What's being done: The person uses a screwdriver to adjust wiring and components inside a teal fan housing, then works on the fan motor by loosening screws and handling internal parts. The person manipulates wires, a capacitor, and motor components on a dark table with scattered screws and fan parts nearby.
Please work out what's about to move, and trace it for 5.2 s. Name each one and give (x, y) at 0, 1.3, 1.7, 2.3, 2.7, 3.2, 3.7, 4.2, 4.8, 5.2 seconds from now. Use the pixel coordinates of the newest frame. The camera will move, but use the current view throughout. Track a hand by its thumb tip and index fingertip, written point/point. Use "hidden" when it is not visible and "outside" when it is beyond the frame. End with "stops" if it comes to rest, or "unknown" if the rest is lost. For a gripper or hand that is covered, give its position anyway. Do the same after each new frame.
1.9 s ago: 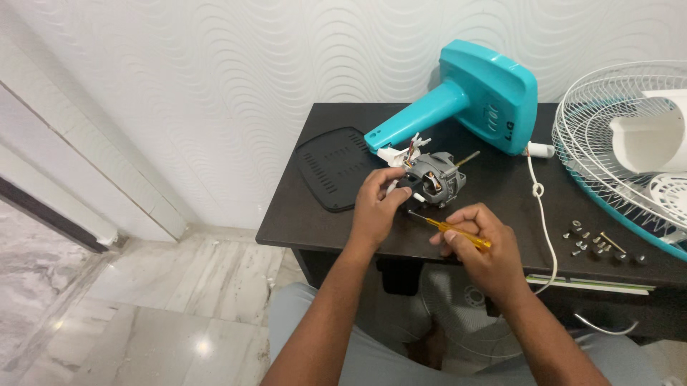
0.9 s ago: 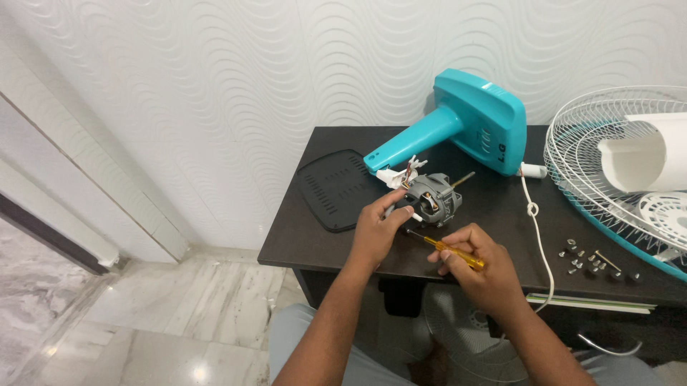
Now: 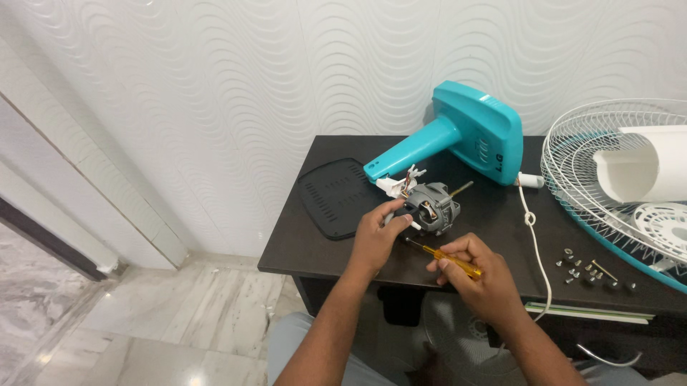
right hand: (443, 260)/(444, 254) (448, 247)/(442, 262) (455, 245)/(446, 256) (454, 243)/(447, 253) (449, 249)/(445, 250) (450, 253)/(448, 252) (446, 256)/(447, 249) (454, 246)/(452, 256) (449, 253)/(447, 250) (450, 245)/(447, 255)

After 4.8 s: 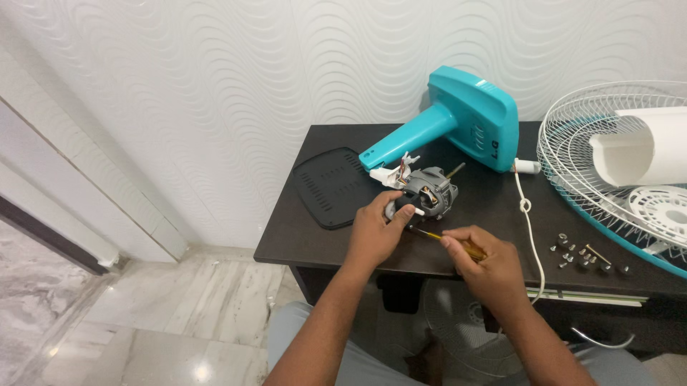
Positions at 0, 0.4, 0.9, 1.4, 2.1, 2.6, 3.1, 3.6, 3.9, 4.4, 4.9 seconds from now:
left hand: (414, 207)/(402, 197) (414, 206)/(402, 196) (414, 207)/(402, 196) (416, 207)/(404, 196) (417, 208)/(404, 199) (409, 222)/(400, 200) (413, 234)/(416, 219) (413, 234)/(414, 226) stops

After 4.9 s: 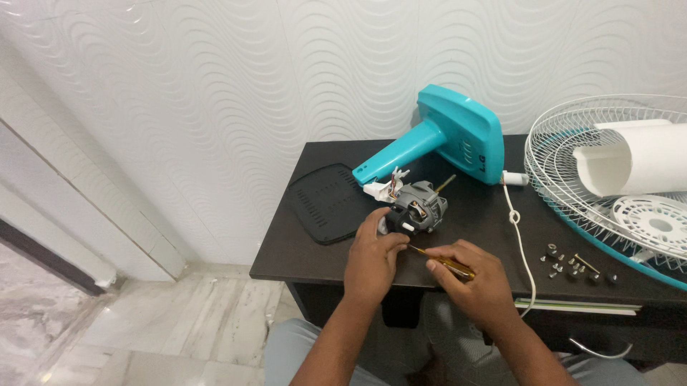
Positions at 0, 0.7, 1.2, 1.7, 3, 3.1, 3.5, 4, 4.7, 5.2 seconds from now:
yellow-handled screwdriver: (440, 261) (441, 261) (441, 262) (457, 247) (456, 241) (456, 241) (499, 241) (570, 255) (604, 265) (589, 262)
small metal screw: hidden hidden hidden hidden hidden hidden (469, 250) (531, 266) (571, 281) (563, 283)
left hand: (405, 248)/(407, 241) (407, 248)/(406, 240) (406, 251)/(406, 246) (406, 248)/(405, 242) (415, 248)/(412, 239) (416, 248)/(415, 239) (465, 255)/(467, 246) (526, 259)/(534, 263) (506, 249)/(502, 245) (506, 257)/(504, 252)
right hand: (431, 267)/(430, 256) (435, 260)/(431, 255) (435, 258)/(430, 254) (453, 256)/(448, 239) (438, 261)/(432, 251) (437, 263)/(433, 250) (470, 265)/(477, 250) (529, 276)/(540, 261) (575, 289)/(582, 284) (570, 289)/(570, 285)

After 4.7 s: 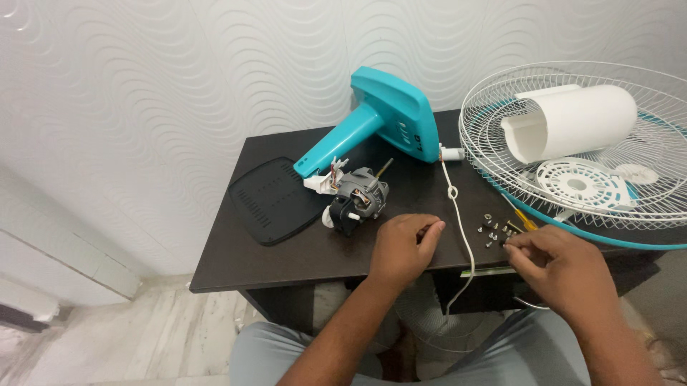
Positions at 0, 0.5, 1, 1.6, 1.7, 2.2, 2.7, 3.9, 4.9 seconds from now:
yellow-handled screwdriver: (529, 225) (517, 225) (522, 223) (456, 221) (437, 224) (386, 190) (383, 187) (384, 190) (376, 194)
small black gearbox cover: (347, 213) (347, 213) (347, 213) (347, 213) (347, 213) (348, 216) (352, 215) (356, 218) (360, 219)
left hand: (441, 224)/(438, 220) (443, 231)/(441, 226) (441, 230)/(441, 225) (399, 238)/(404, 226) (365, 233)/(374, 224) (324, 206)/(327, 203) (331, 206)/(335, 200) stops
right hand: (507, 252)/(513, 246) (503, 253)/(504, 249) (501, 252)/(505, 241) (432, 260)/(438, 220) (417, 252)/(418, 220) (342, 236)/(355, 201) (342, 233)/(354, 193) (345, 238)/(353, 194) (349, 243)/(351, 199)

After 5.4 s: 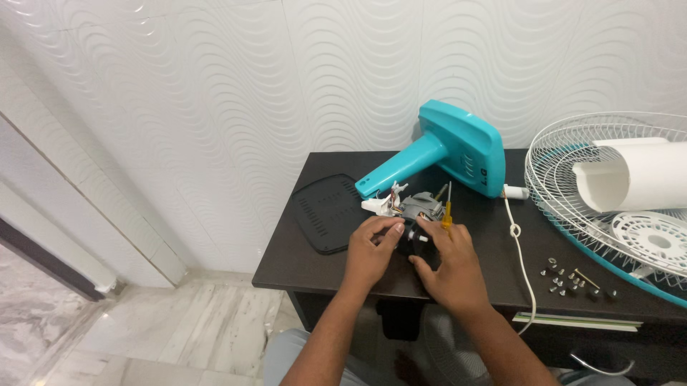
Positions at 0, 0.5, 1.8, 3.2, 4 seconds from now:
yellow-handled screwdriver: (447, 220) (461, 220) (478, 227) stops
small black gearbox cover: (422, 241) (427, 238) (444, 250) (460, 257) (492, 235)
left hand: (400, 226)/(402, 220) (400, 227)/(402, 220) (401, 226)/(401, 225) (399, 226)/(400, 225) (412, 237)/(401, 223)
right hand: (412, 261)/(421, 218) (417, 256)/(430, 218) (453, 245)/(452, 223) (449, 260)/(455, 238) (447, 256)/(459, 226)

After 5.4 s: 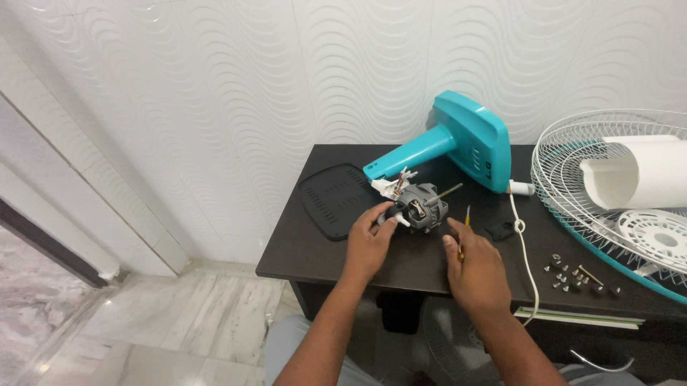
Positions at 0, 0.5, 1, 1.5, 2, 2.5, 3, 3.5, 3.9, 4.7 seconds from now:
yellow-handled screwdriver: (465, 231) (470, 224) (465, 214) (464, 215) (463, 215) (466, 214) (472, 214) (471, 215) (469, 216) (465, 216)
left hand: (394, 221)/(393, 206) (411, 232)/(409, 211) (401, 226)/(405, 216) (401, 229)/(401, 213) (402, 231)/(404, 214) (400, 229)/(403, 212) (403, 230)/(404, 214) (403, 231)/(404, 214) (403, 235)/(404, 213) (397, 226)/(404, 209)
right hand: (447, 236)/(453, 220) (443, 233)/(443, 235) (435, 230)/(436, 230) (436, 230)/(435, 228) (435, 228)/(435, 226) (438, 232)/(439, 222) (440, 228)/(439, 224) (437, 230)/(439, 221) (437, 229)/(438, 228) (436, 229)/(436, 232)

